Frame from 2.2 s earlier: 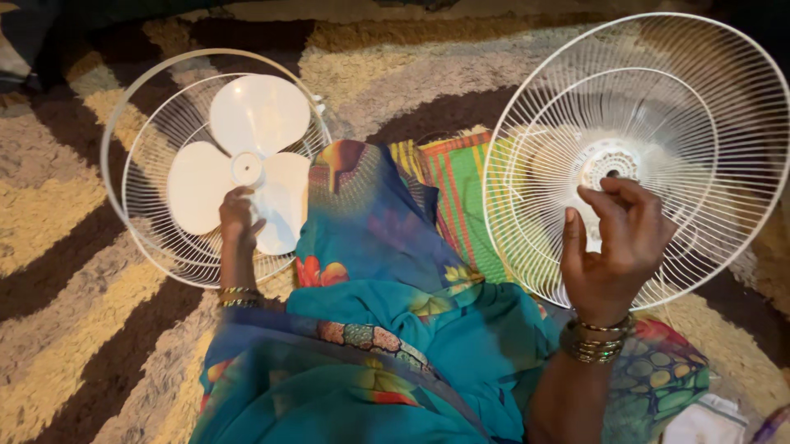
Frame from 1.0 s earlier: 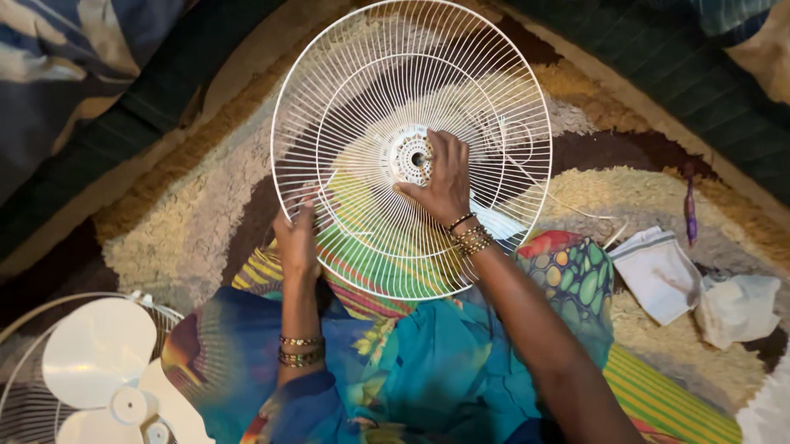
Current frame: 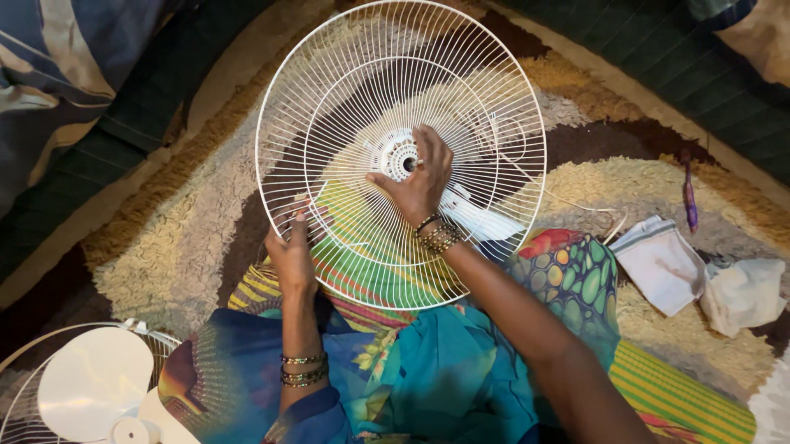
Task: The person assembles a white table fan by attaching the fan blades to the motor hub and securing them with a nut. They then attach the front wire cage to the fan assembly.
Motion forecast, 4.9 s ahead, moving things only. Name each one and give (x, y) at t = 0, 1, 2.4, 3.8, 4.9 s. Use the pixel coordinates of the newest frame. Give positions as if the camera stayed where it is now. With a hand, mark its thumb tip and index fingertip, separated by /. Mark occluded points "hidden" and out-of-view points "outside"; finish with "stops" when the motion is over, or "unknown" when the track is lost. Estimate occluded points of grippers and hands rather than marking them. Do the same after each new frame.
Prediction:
left hand: (302, 215)/(303, 201) (308, 221)/(299, 204) (420, 119)/(418, 89) (287, 204)/(279, 186) (292, 208)/(276, 193)
right hand: (368, 177)/(418, 125) (385, 175)/(410, 136) (470, 127)/(446, 123) (383, 164)/(416, 129) (417, 208)/(391, 146)

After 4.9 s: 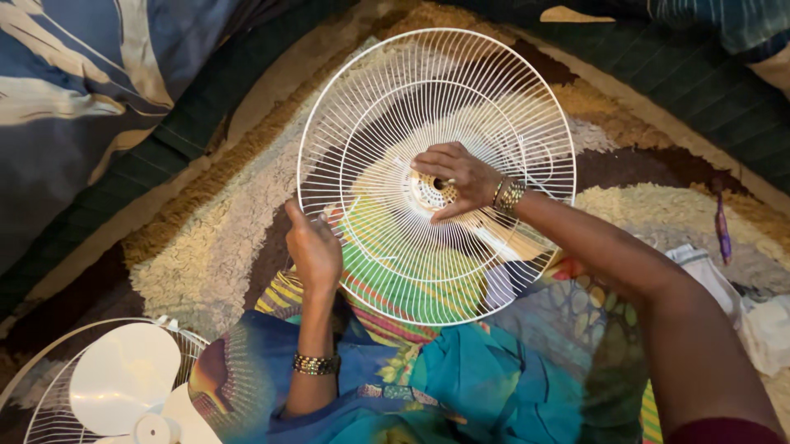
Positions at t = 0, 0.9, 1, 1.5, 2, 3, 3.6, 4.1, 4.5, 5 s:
left hand: (318, 219)/(305, 205) (320, 210)/(304, 196) (320, 211)/(303, 197) (316, 214)/(303, 200) (319, 213)/(305, 201) (320, 215)/(309, 200) (319, 216)/(309, 198) (322, 212)/(309, 199) (323, 210)/(309, 196) (316, 232)/(290, 216)
right hand: (436, 226)/(415, 166) (415, 197)/(434, 161) (415, 196)/(436, 161) (427, 218)/(438, 207) (414, 201)/(429, 193) (417, 172)/(441, 158) (417, 220)/(431, 153) (414, 204)/(425, 159) (411, 197)/(424, 158) (398, 186)/(439, 154)

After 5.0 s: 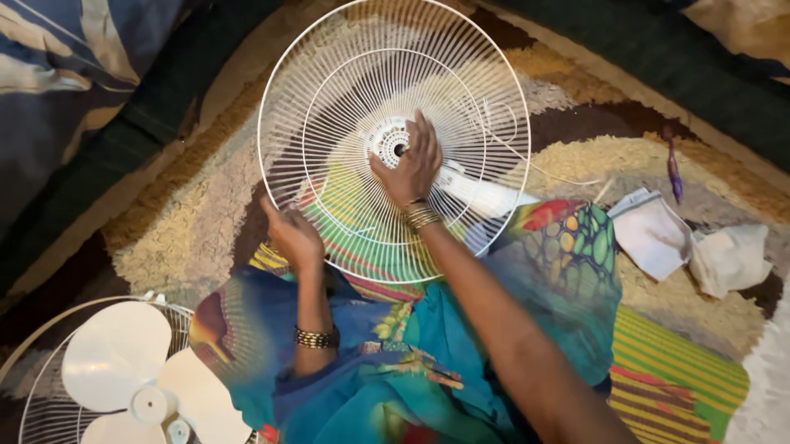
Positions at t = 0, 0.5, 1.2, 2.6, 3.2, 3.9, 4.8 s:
white fan body with rear wire grille: (399, 148) (361, 126) (361, 134) (410, 168) (420, 169) (419, 169) (414, 160)
left hand: (292, 208)/(264, 194) (274, 216)/(254, 205) (265, 206)/(251, 196) (395, 231)/(379, 183) (446, 197)/(437, 141) (447, 173)/(427, 145) (437, 182)/(418, 140)
right hand: (370, 157)/(406, 120) (331, 150)/(360, 100) (485, 198)/(490, 155) (477, 202)/(476, 171) (474, 202)/(474, 174) stops

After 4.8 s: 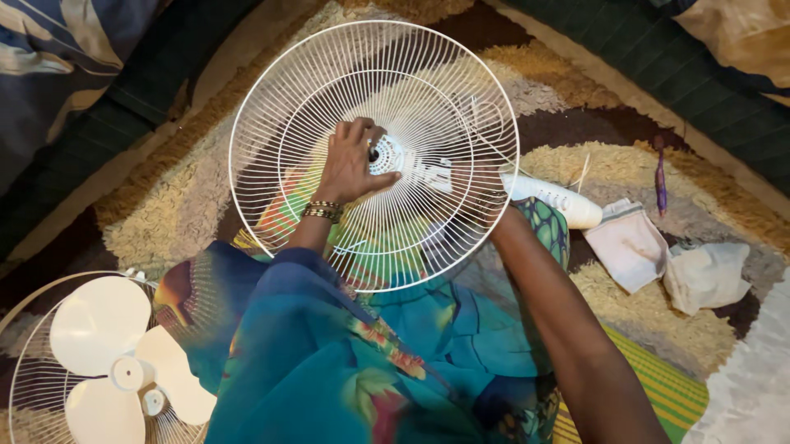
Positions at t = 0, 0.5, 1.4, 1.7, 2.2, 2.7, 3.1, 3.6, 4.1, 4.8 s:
left hand: (395, 179)/(382, 135) (384, 185)/(376, 138) (351, 129)/(361, 103) (340, 118)/(353, 95) (260, 150)/(246, 125) (262, 155)/(254, 118) (263, 155)/(261, 119) (259, 150)/(260, 117) (257, 150)/(252, 116) (260, 156)/(249, 121)
right hand: (431, 197)/(434, 175) (431, 197)/(433, 177) (521, 166)/(539, 148) (344, 173)/(388, 131) (360, 168)/(380, 135) (366, 165)/(374, 145) (368, 171)/(373, 152) (412, 168)/(413, 166) (386, 186)/(392, 178) (366, 178)/(387, 162)

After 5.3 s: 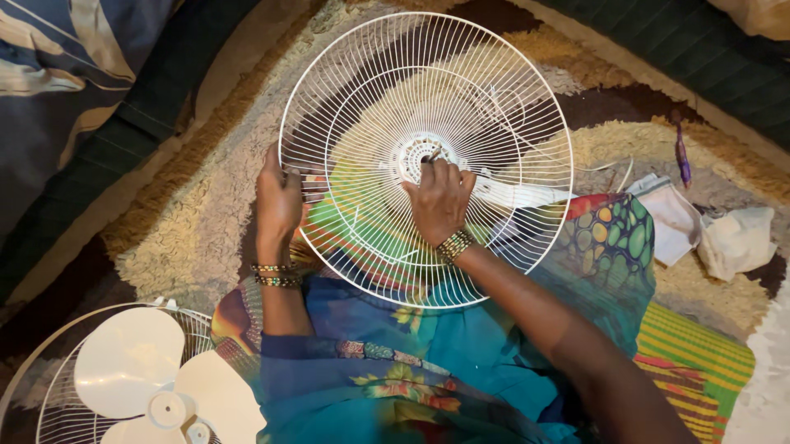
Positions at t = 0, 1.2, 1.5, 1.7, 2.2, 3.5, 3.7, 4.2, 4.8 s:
right hand: (401, 186)/(425, 167) (409, 167)/(409, 171) (399, 191)/(429, 168) (385, 176)/(464, 132) (398, 165)/(435, 134) (416, 133)/(433, 141) (424, 139)/(434, 142) (449, 190)/(411, 117) (404, 198)/(407, 118)

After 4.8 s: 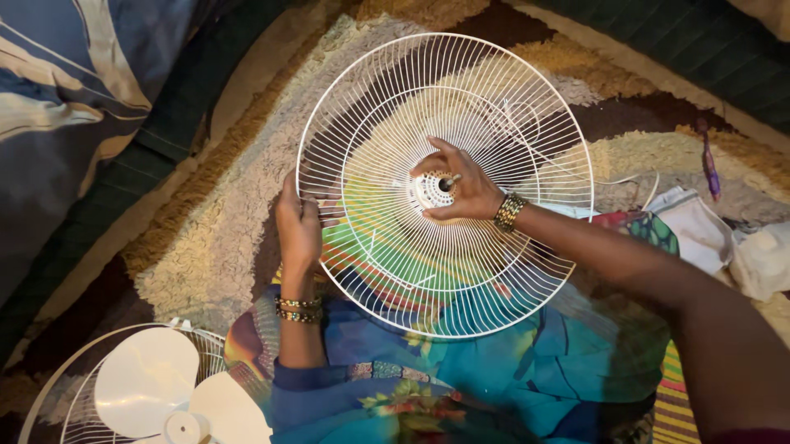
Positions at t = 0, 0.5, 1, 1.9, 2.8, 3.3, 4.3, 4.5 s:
left hand: (311, 200)/(308, 162) (314, 205)/(307, 166) (314, 202)/(307, 164) (315, 203)/(305, 165) (314, 221)/(301, 181) (318, 216)/(310, 178) (322, 223)/(306, 185) (311, 222)/(285, 190)
right hand: (426, 216)/(428, 137) (417, 194)/(431, 140) (439, 231)/(425, 162) (424, 205)/(438, 159) (414, 195)/(434, 160) (437, 220)/(422, 172) (419, 199)/(426, 170) (420, 201)/(427, 171)

